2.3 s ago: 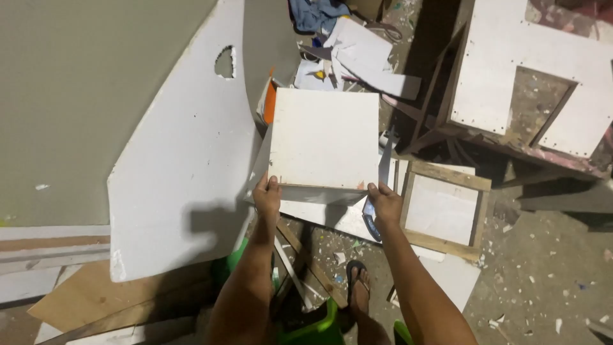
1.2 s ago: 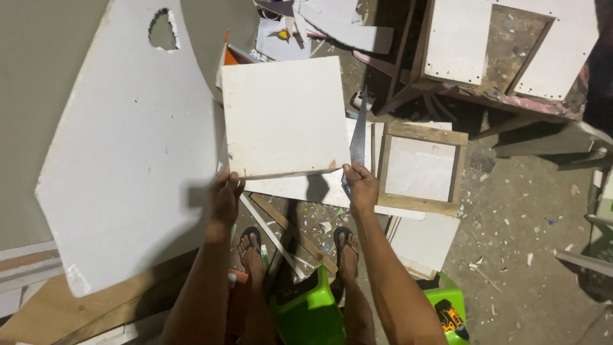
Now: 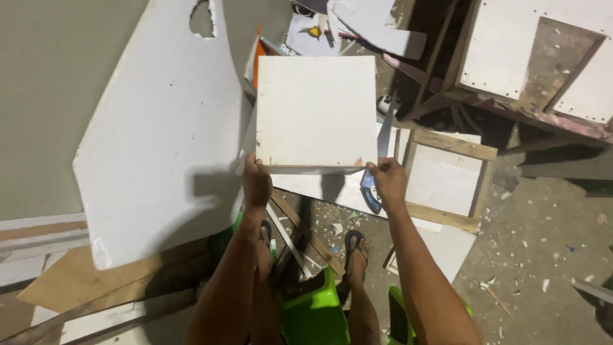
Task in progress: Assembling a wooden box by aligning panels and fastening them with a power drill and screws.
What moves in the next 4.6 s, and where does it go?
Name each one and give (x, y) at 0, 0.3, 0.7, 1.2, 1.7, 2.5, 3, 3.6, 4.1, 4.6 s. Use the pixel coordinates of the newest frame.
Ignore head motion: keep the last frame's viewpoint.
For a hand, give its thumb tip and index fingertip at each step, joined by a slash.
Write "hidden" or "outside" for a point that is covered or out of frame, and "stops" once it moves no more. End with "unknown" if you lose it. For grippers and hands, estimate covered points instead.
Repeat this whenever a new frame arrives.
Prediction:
white square wooden box panel: (316, 111) (315, 115) (317, 115) (318, 115) (320, 116) (330, 117) (320, 116) (313, 139) (331, 129) (325, 120)
left hand: (260, 160)/(259, 152) (266, 172)/(270, 141) (334, 172)/(349, 160) (335, 172)/(352, 161) (339, 173)/(360, 167) (329, 182)/(356, 170) (329, 181)/(341, 175) (325, 204)/(352, 197) (353, 200)/(366, 183) (329, 182)/(361, 170)
right hand: (368, 163)/(376, 164) (368, 167)/(378, 167) (368, 169)/(375, 169) (375, 164)/(376, 171) (363, 159)/(381, 167) (373, 162)/(376, 154) (361, 160)/(355, 157) (374, 202)/(363, 197) (366, 203)/(363, 194) (359, 232)/(354, 225)

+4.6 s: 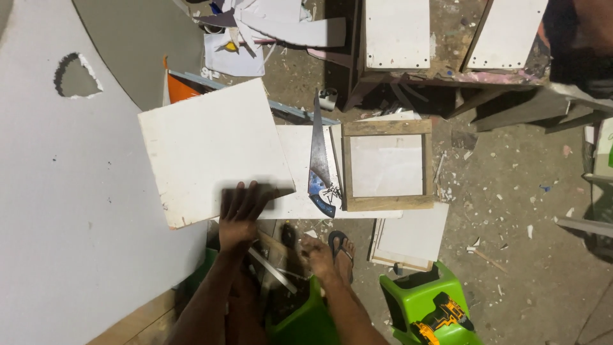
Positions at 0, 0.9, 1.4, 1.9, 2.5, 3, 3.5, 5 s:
white square wooden box panel: (217, 152) (215, 154) (216, 154) (214, 157) (213, 155) (213, 151) (211, 151) (205, 154)
hand saw with blue handle: (319, 161) (314, 163) (306, 164) (284, 165) stops
small black screw: hidden hidden hidden hidden hidden (301, 173) (266, 183) (244, 194)
left hand: (246, 212)/(270, 193) (250, 207)/(264, 197) (250, 207)/(263, 196) (251, 209)/(262, 197) (254, 202)/(261, 194) (256, 202)/(262, 194) (257, 203)/(261, 195) (248, 202)/(245, 197)
right hand: (305, 247)/(300, 241) (331, 201)/(330, 199) (310, 206)/(310, 204) (321, 199)/(325, 198) (332, 187)/(338, 191) (296, 183)/(304, 167) (270, 183)/(267, 174) (249, 196)/(245, 193)

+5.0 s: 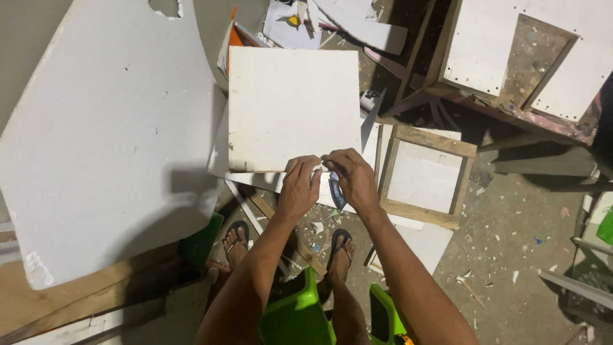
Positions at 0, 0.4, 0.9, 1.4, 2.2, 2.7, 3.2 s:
small black screw: (323, 160) (361, 149) (352, 168) (366, 153) (352, 165) stops
left hand: (320, 169)/(320, 163) (321, 173)/(330, 164) (347, 174)/(339, 172) (350, 169)/(347, 165) (351, 170)/(351, 168) stops
right hand: (328, 163)/(323, 159) (369, 154)/(365, 149) (357, 168)/(353, 163) (370, 157)/(367, 151) (359, 166)/(353, 162) (354, 170)/(350, 165) (403, 181)/(403, 178)

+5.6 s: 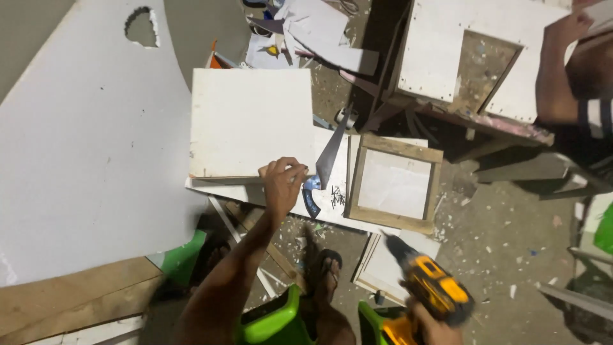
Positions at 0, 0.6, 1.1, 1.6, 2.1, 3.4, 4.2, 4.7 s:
yellow and black cordless drill: (427, 299) (339, 197) (331, 191) (319, 171) (318, 163) (348, 165) (341, 160) (340, 156)
left hand: (305, 169)/(306, 168) (298, 175)/(302, 172) (297, 177)/(302, 172) (299, 181)/(296, 182) (300, 179)/(298, 172) (298, 182)/(298, 187) stops
right hand: (406, 293)/(408, 279) (337, 212)/(338, 213) (327, 200)/(331, 198) (324, 186)/(328, 183) (314, 178)/(324, 172) (329, 185)/(345, 179) (320, 180)/(340, 171) (320, 177)/(342, 168)

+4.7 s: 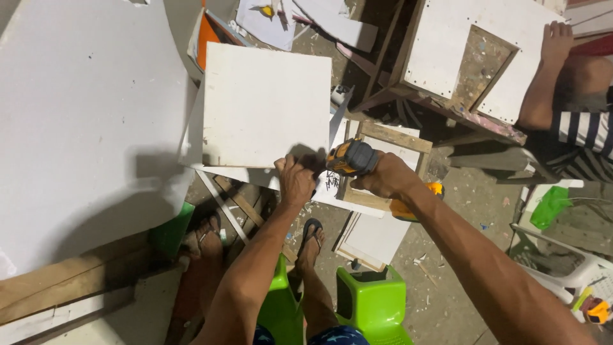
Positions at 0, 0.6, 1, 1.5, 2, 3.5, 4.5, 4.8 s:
white square wooden box panel: (267, 108) (267, 109) (268, 106) (270, 106) (267, 105) (261, 100) (272, 94) (270, 95)
yellow and black cordless drill: (377, 174) (375, 173) (376, 168) (374, 171) (373, 167) (401, 171) (389, 194) (385, 197)
left hand: (309, 174)/(311, 177) (310, 174)/(310, 176) (309, 172)/(307, 171) (310, 171)/(308, 171) (310, 169)/(307, 169) (211, 153)/(205, 153) (209, 146)/(208, 149) (210, 148)/(208, 148)
right hand: (346, 183)/(362, 172) (347, 186)/(361, 175) (349, 182)/(363, 172) (347, 184)/(359, 171) (348, 182)/(358, 167) (378, 170)/(373, 150) (378, 193)/(403, 178) (371, 193)/(395, 180)

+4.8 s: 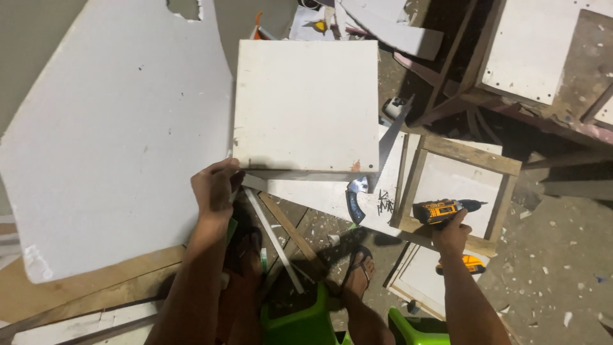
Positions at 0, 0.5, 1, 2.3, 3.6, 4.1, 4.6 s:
white square wooden box panel: (307, 105) (301, 100) (301, 103) (286, 106) (293, 107) (295, 114) (285, 112)
yellow and black cordless drill: (450, 232) (441, 231) (430, 235) (430, 235) (437, 233) (448, 235) (380, 277)
small black screw: hidden hidden hidden (279, 152) (273, 162) (273, 170) (271, 172)
left hand: (239, 163)/(238, 164) (231, 157)/(230, 165) (231, 154)/(222, 140) (249, 165)/(251, 147) (276, 165)/(269, 167) (275, 170)/(271, 176) (274, 174)/(273, 175)
right hand: (431, 225)/(464, 211) (441, 222)/(456, 210) (373, 225)/(372, 223) (273, 161)/(274, 154) (417, 249)/(450, 237) (444, 234)/(472, 218) (380, 272)/(383, 256)

